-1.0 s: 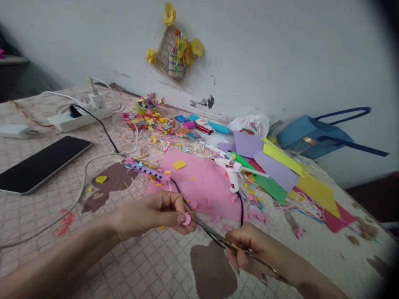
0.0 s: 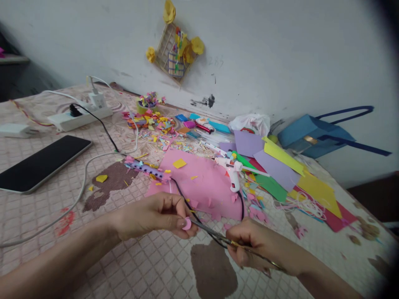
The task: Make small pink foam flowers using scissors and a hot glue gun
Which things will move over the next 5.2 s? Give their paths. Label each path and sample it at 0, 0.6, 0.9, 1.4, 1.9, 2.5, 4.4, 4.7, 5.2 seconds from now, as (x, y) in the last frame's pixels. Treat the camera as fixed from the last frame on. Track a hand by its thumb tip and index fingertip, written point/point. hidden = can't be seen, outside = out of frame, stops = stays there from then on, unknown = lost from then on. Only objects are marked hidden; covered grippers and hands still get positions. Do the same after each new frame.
gold-handled scissors: (233, 243) (234, 244) (234, 244) (233, 243) (207, 224) (195, 218) (205, 193) (211, 191) (210, 196)
small pink foam cutout: (186, 223) (187, 224) (187, 224) (187, 221) (184, 186) (180, 184) (190, 203) stops
left hand: (191, 227)/(184, 225) (191, 227)/(184, 225) (191, 227)/(184, 225) (191, 223)/(184, 222) (187, 186)/(184, 191) (184, 184)/(180, 191) (191, 201)/(185, 212) (187, 190)/(192, 195) (196, 204)/(196, 210)
right hand: (232, 252)/(243, 267) (236, 255)/(247, 266) (232, 253)/(245, 268) (232, 252)/(242, 268) (206, 230)/(204, 244) (191, 224)/(190, 241) (192, 201)/(194, 209) (196, 196)/(198, 206) (193, 198)/(195, 206)

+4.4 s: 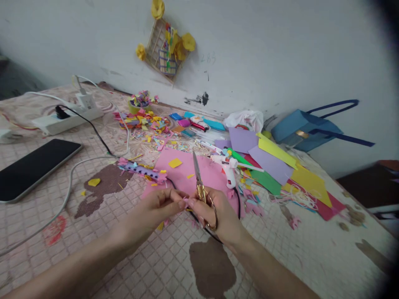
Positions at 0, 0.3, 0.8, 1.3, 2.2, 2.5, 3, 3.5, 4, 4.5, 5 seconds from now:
gold-handled scissors: (201, 192) (206, 189) (206, 194) (205, 193) (207, 195) (206, 196) (213, 193) (213, 195) (204, 200) (204, 200) (222, 238)
left hand: (187, 200)/(181, 212) (182, 189)/(188, 194) (193, 203)/(192, 209) (190, 203)/(185, 216) (191, 201)/(188, 210) (188, 200)/(184, 210) (188, 199)/(184, 209) (190, 209)/(185, 219) (190, 206)/(185, 213) (189, 199)/(185, 212) (189, 208)/(180, 219)
right hand: (188, 200)/(191, 208) (192, 195)/(195, 204) (190, 197)/(192, 205) (193, 197)/(195, 212) (191, 198)/(193, 207) (190, 198)/(191, 207) (202, 194)/(199, 203) (198, 203)/(200, 209) (189, 208)/(194, 216) (191, 204)/(194, 215) (218, 244)/(225, 262)

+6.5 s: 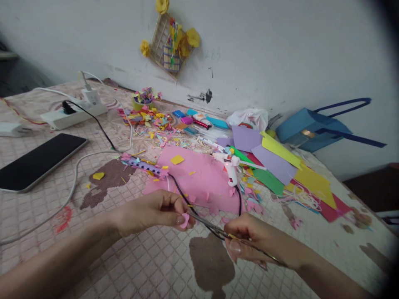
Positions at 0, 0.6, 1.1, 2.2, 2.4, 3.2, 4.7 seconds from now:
gold-handled scissors: (232, 238) (232, 238) (231, 238) (210, 211) (208, 211) (205, 202) (228, 237)
left hand: (189, 223)/(183, 225) (189, 225)/(182, 226) (190, 228)/(182, 230) (192, 214)/(184, 219) (191, 214)/(183, 219) (190, 214)/(184, 219) (190, 226)/(183, 227)
right hand: (225, 246)/(238, 261) (226, 248)/(239, 264) (223, 245)/(238, 263) (195, 220)/(189, 212) (193, 219)/(190, 216) (190, 210)/(190, 217) (229, 245)/(232, 261)

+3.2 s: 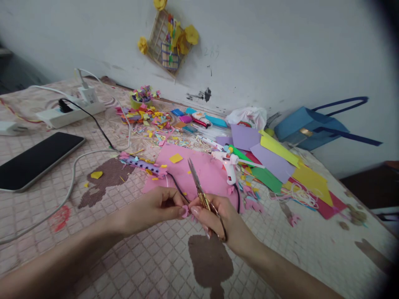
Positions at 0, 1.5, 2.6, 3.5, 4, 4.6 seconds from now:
gold-handled scissors: (204, 200) (226, 235) (226, 235) (208, 180) stops
small pink foam cutout: (185, 211) (185, 221) (184, 222) (178, 187) (182, 194) (184, 194)
left hand: (189, 212)/(183, 217) (189, 224)/(182, 225) (190, 225)/(182, 225) (183, 186)/(178, 194) (187, 193)/(183, 200) (186, 194)/(183, 201)
right hand: (189, 209)/(189, 215) (228, 242)/(231, 258) (222, 242)/(241, 255) (211, 184)/(213, 185) (193, 195)/(183, 192) (193, 188)/(191, 190)

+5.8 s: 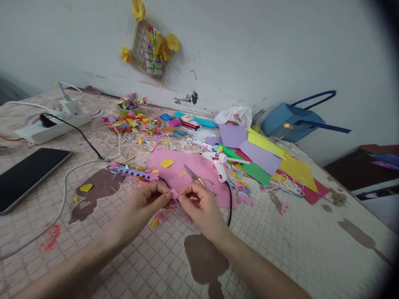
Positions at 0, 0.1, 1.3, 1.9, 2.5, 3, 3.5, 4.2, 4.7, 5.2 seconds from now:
small pink foam cutout: (175, 194) (173, 193) (173, 205) (166, 198) (166, 198) (166, 200) (165, 199) (165, 198) (163, 198) (156, 197)
left hand: (174, 194)/(174, 200) (173, 193)/(173, 199) (155, 213)/(150, 223) (161, 201)/(159, 205) (161, 204)/(157, 209) (165, 200)/(161, 206) (163, 197)/(159, 205) (161, 203)/(154, 212) (163, 197)/(161, 203) (157, 195)/(155, 201)
right hand: (180, 198)/(180, 201) (178, 197)/(179, 200) (178, 204)/(180, 208) (173, 199)/(171, 203) (171, 198)/(172, 202) (169, 201)/(170, 204) (168, 199)/(168, 203) (169, 198)/(170, 202) (169, 199)/(167, 203) (180, 191)/(178, 194)

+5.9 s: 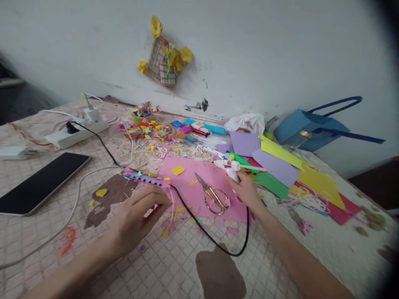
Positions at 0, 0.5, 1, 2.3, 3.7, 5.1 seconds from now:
white hot glue gun: (231, 169) (231, 192) (220, 196) (230, 183) (242, 182) (242, 182)
thin pale pink stem strip: (173, 204) hidden hidden (170, 215) (172, 204) (170, 205)
left hand: (165, 204)/(169, 208) (155, 212)/(170, 214) (159, 217)/(171, 217) (162, 208)/(169, 211) (163, 204)/(158, 212) (169, 207)/(164, 216)
right hand: (228, 177)/(232, 182) (230, 208)/(224, 207) (222, 212)/(222, 213) (228, 197)/(234, 204) (180, 198)/(177, 202) (171, 198)/(173, 201)

